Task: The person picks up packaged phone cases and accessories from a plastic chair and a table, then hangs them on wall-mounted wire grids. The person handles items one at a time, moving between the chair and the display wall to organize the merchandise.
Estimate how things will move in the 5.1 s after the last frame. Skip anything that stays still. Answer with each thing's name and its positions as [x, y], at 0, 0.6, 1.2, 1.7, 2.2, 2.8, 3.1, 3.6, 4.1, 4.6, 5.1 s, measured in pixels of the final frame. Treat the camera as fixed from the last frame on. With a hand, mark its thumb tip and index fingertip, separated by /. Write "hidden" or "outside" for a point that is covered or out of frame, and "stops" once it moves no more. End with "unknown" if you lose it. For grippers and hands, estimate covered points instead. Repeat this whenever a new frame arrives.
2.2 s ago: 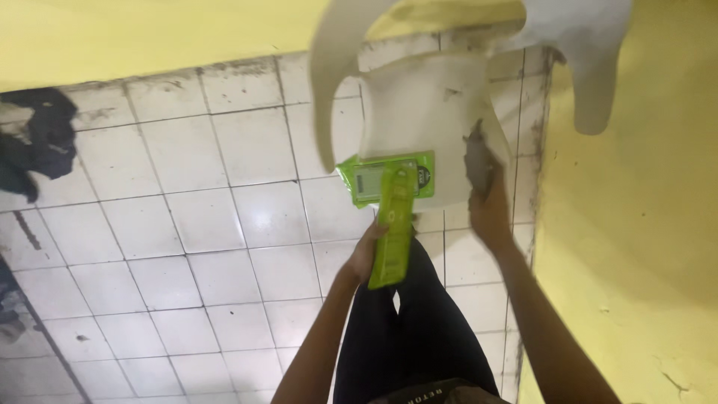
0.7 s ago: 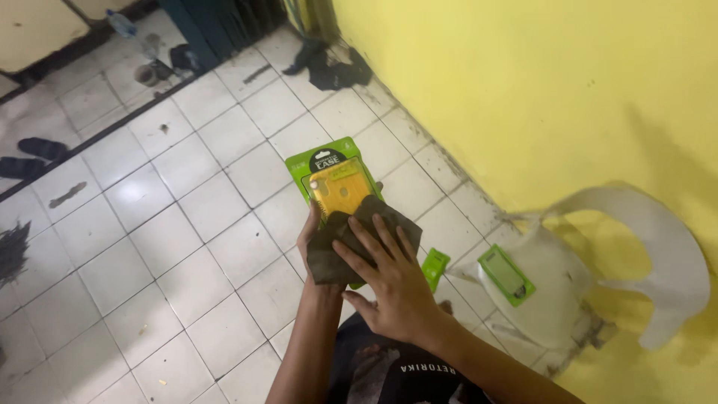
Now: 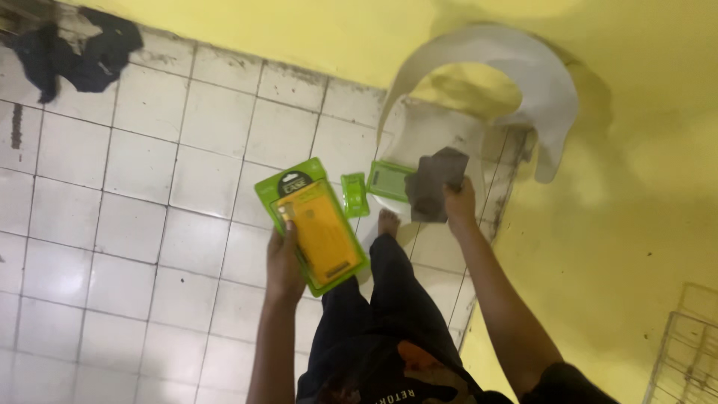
orange phone case in green package: [313, 227] [334, 236] [311, 294] [258, 236] [197, 171] [223, 43] [222, 35] stops
pale green phone case in green package: [393, 182] [393, 182] [393, 182] [393, 182] [393, 182] [393, 182] [393, 182] [393, 182] [393, 182] [494, 284] [486, 278]
dark gray wiping cloth: [435, 183] [665, 318] [665, 318] [665, 318] [665, 318] [665, 318] [665, 318] [665, 318] [665, 318] [599, 273] [622, 290]
left hand: [288, 222]/[298, 211] [315, 230]/[320, 220] [285, 270]/[287, 243] [256, 232]/[215, 164] [228, 147]/[144, 55] [252, 80]/outside [326, 180]/[292, 115] [456, 280]/[468, 270] [457, 301]/[470, 260] [450, 295]/[462, 266] [439, 280]/[455, 274]
right hand: [443, 184]/[449, 175] [418, 185]/[422, 176] [332, 248]/[317, 210] [317, 198]/[296, 163] [291, 126]/[252, 58] [297, 66]/outside [389, 193]/[411, 149] [506, 302]/[527, 292] [477, 258]/[507, 242] [502, 268]/[527, 261] [531, 262]/[549, 262]

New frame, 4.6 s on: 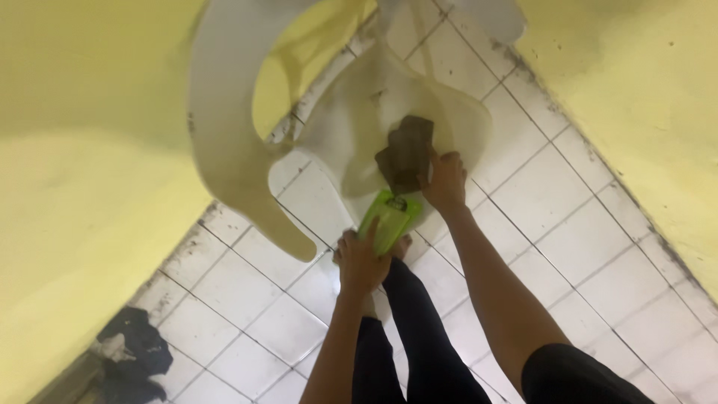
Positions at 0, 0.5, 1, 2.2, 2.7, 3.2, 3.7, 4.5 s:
pale green phone case in green package: [387, 222] [337, 291] outside outside [318, 361] [303, 365] outside outside
dark gray wiping cloth: [405, 153] [409, 170] hidden outside [407, 234] [332, 210] [396, 359] [396, 359]
left hand: [388, 251]/[374, 216] [339, 273]/[358, 243] [291, 321]/[328, 269] [234, 353]/[284, 317] [297, 339]/[297, 306] [294, 368]/[294, 333] outside outside
right hand: [419, 169]/[432, 141] [417, 152]/[432, 133] [322, 403]/[321, 335] outside [410, 206]/[411, 191] [355, 218]/[352, 206] outside outside

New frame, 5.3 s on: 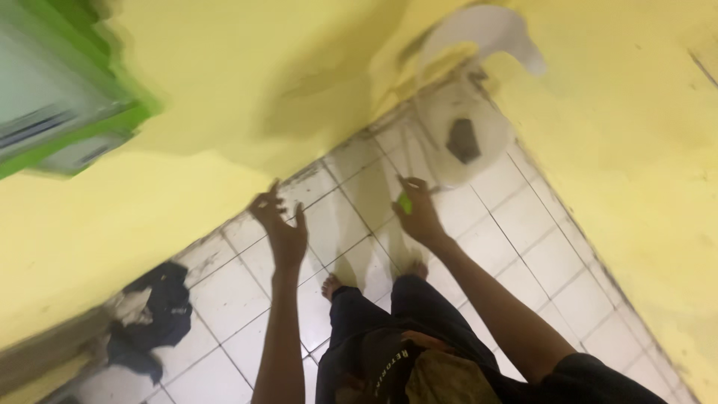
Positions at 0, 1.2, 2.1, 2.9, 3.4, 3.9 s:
dark phone case in green package: [405, 203] [405, 203] [413, 215] [648, 353] [535, 231] [548, 226]
dark gray wiping cloth: [462, 139] hidden [416, 216] [499, 246] [504, 263] [530, 186]
left hand: [298, 203]/[277, 177] [381, 216]/[380, 204] [387, 239]/[386, 230] [474, 249]/[513, 243] [459, 212]/[450, 193] [468, 212]/[480, 208]
right hand: [394, 204]/[399, 173] [438, 154]/[445, 143] [425, 233]/[427, 213] [500, 248]/[514, 200] [514, 289]/[497, 236] [523, 229]/[542, 170]

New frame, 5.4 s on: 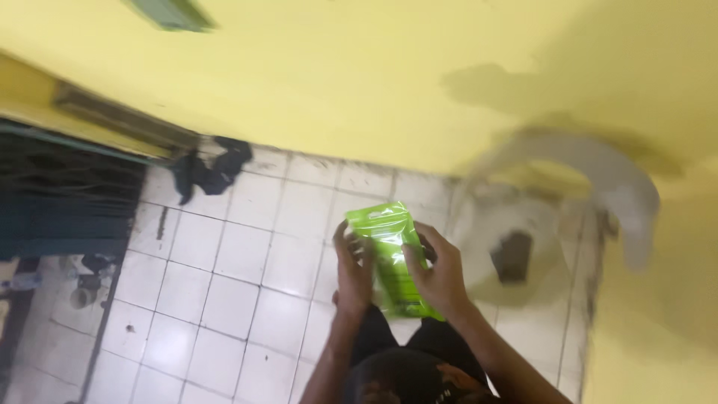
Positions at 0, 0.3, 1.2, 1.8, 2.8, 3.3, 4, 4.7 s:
dark phone case in green package: [395, 261] [353, 250] [369, 124] [375, 43] hidden hidden hidden hidden
left hand: [368, 244]/[348, 223] [336, 245]/[346, 223] [344, 125]/[327, 81] [414, 166]/[420, 135] outside outside outside outside
right hand: [404, 248]/[408, 224] [355, 283]/[342, 255] [374, 116]/[371, 80] [455, 200]/[491, 176] outside outside outside outside

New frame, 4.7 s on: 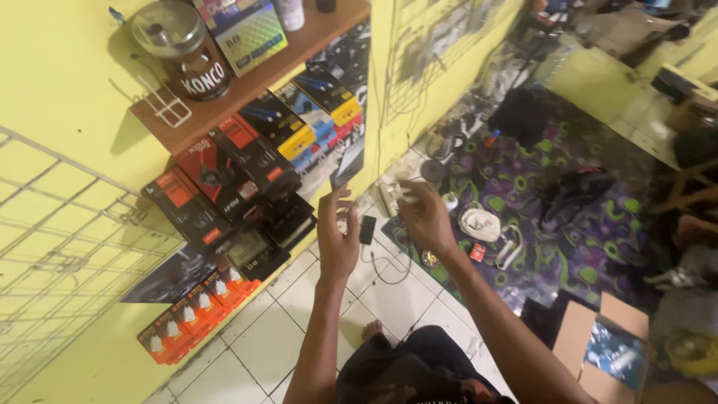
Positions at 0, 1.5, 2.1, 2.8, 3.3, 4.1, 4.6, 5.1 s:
black and yellow data cable box: [328, 94] [292, 175] hidden hidden hidden hidden hidden hidden
left hand: [352, 208]/[347, 185] [290, 212]/[229, 163] unknown
right hand: [400, 203]/[401, 183] [276, 159]/[270, 102] unknown

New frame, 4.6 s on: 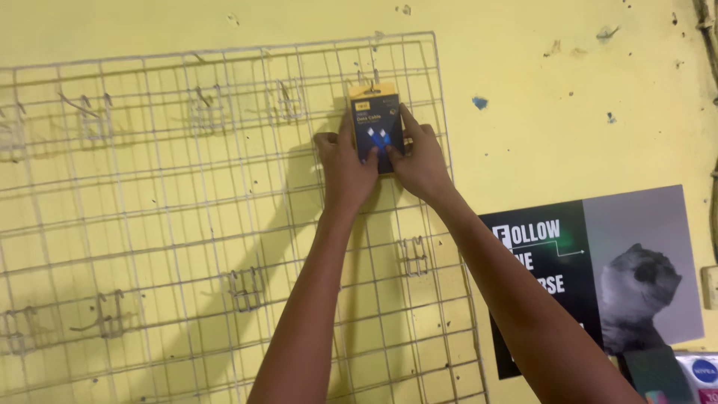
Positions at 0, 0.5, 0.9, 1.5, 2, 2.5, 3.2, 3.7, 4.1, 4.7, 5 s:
black and yellow data cable box: [377, 129] hidden hidden hidden hidden hidden hidden [428, 127] hidden hidden hidden
black and yellow data cable box: hidden outside outside outside outside outside outside [483, 275] [410, 84] [394, 103] [394, 107]
left hand: [373, 151]/[344, 105] [499, 321]/[480, 301] outside outside outside outside outside [492, 311]/[442, 256] [406, 122]/[388, 55] [394, 123]/[374, 68] [394, 136]/[374, 80]

